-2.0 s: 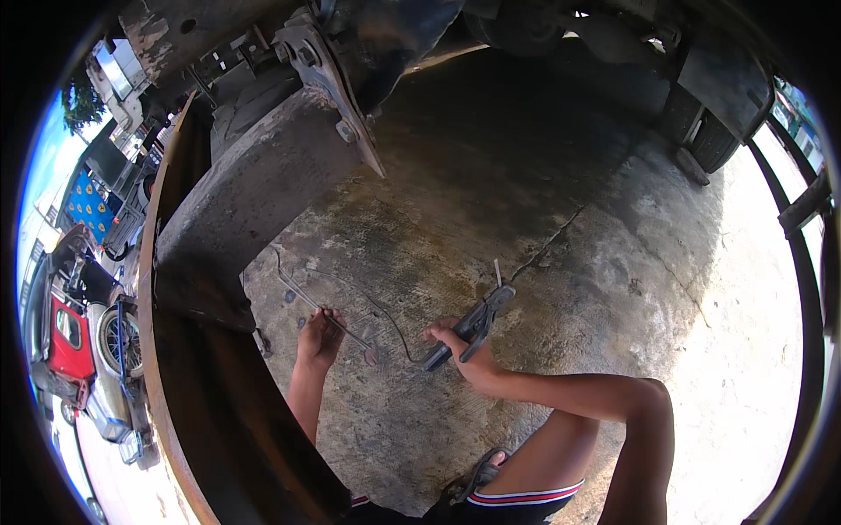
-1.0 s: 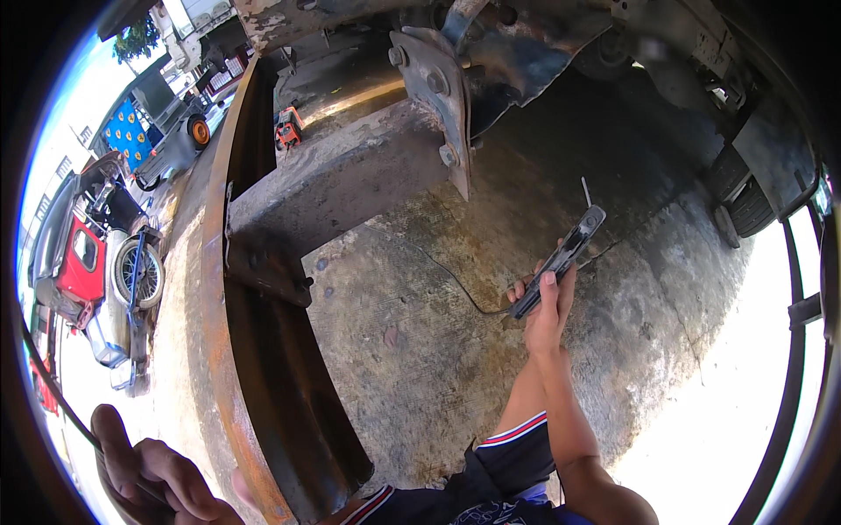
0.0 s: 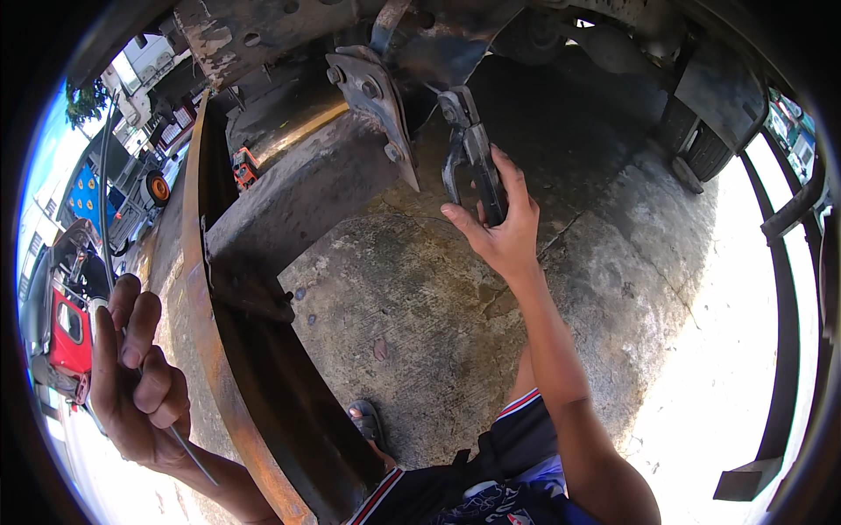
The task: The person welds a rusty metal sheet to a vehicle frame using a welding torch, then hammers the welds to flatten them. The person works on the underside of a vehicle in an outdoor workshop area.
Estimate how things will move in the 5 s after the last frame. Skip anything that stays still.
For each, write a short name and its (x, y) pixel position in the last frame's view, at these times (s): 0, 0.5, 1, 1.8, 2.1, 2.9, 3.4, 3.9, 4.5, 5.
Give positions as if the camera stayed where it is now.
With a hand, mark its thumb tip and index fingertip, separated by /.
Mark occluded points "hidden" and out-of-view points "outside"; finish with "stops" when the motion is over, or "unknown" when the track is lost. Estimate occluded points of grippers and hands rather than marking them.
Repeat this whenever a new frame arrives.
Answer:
black electrode holder: (474, 152) (460, 145) (460, 146) (458, 139) (453, 138) (452, 130) (457, 136) (456, 135) (463, 142) (450, 137)
bunch of grey welding rods: (109, 269) (115, 237) (143, 215) (142, 209) (146, 208) (164, 210) (163, 213) (163, 210) (169, 212) (176, 210)
left hand: (100, 320)/(119, 293) (160, 261)/(149, 267) (184, 261)/(149, 255) (184, 265)/(155, 260) (187, 267)/(152, 258) (200, 266)/(162, 258) (198, 259)/(164, 254) (195, 266)/(161, 261) (201, 270)/(168, 265) (205, 267)/(170, 263)
right hand: (443, 211)/(490, 150) (436, 197)/(479, 138) (437, 199)/(479, 140) (434, 199)/(483, 137) (436, 202)/(483, 134) (433, 197)/(480, 130) (434, 198)/(483, 139) (436, 200)/(485, 138) (438, 195)/(479, 140) (443, 205)/(480, 143)

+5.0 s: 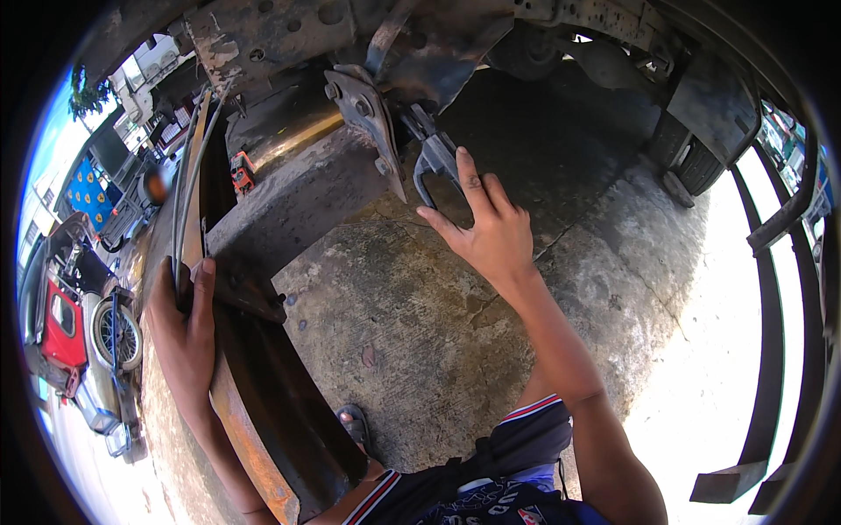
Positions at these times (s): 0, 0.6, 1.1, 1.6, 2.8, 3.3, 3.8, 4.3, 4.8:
black electrode holder: (438, 152) (449, 151) (453, 122) (452, 141) (459, 153) (445, 158) (481, 149) (454, 161) (446, 154)
right hand: (429, 217)/(466, 158) (435, 200)/(477, 145) (426, 177)/(476, 119) (430, 198)/(475, 160) (432, 205)/(474, 162) (423, 209)/(467, 165) (447, 197)/(488, 158) (428, 200)/(465, 168) (426, 202)/(465, 169)

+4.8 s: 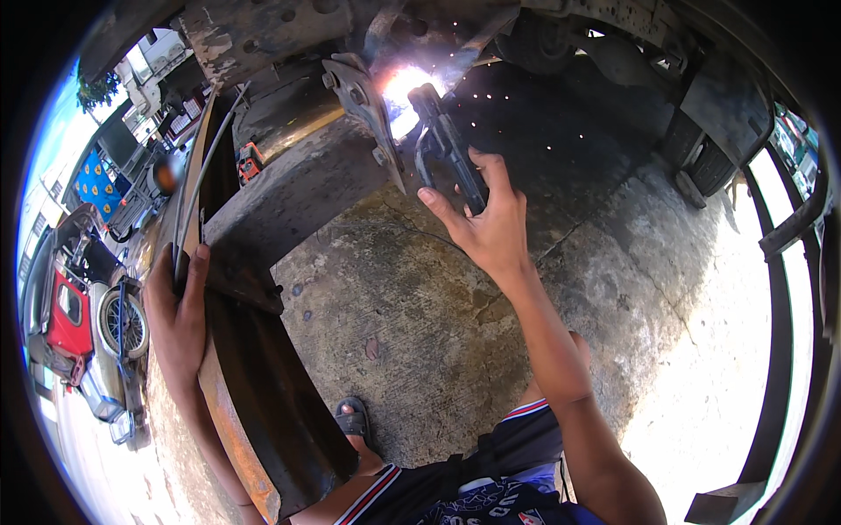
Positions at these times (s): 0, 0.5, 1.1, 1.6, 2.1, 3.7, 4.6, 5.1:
black electrode holder: (448, 144) (460, 145) (452, 149) (450, 146) (457, 149) (455, 163) (457, 141) (462, 142)
right hand: (426, 194)/(468, 161) (434, 191)/(477, 160) (426, 192)/(468, 161) (425, 190)/(466, 159) (436, 190)/(478, 154) (429, 200)/(478, 156) (433, 182)/(483, 136) (439, 178)/(485, 132)

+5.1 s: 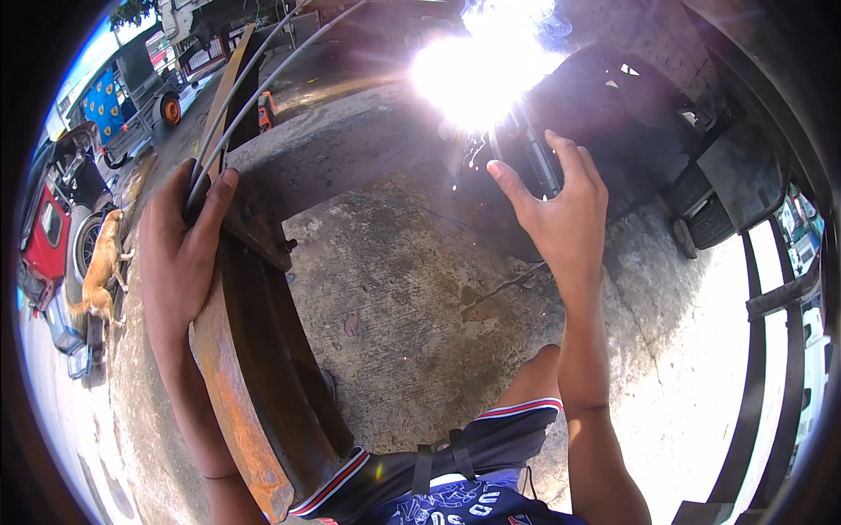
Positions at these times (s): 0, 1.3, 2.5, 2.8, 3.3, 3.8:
black electrode holder: (531, 142) (544, 247) (488, 235) (487, 238) (484, 242) (478, 243)
bunch of grey welding rods: (229, 118) (233, 103) (351, 183) (348, 181) (353, 193) (355, 193)
left hand: (224, 175)/(191, 167) (210, 164)/(186, 167) (283, 213)/(245, 221) (285, 210)/(245, 216) (287, 216)/(247, 214) (284, 207)/(250, 208)
right hand: (502, 169)/(552, 139) (512, 275)/(524, 251) (463, 268)/(459, 249) (466, 286)/(457, 251) (448, 295)/(458, 261) (445, 303)/(457, 268)

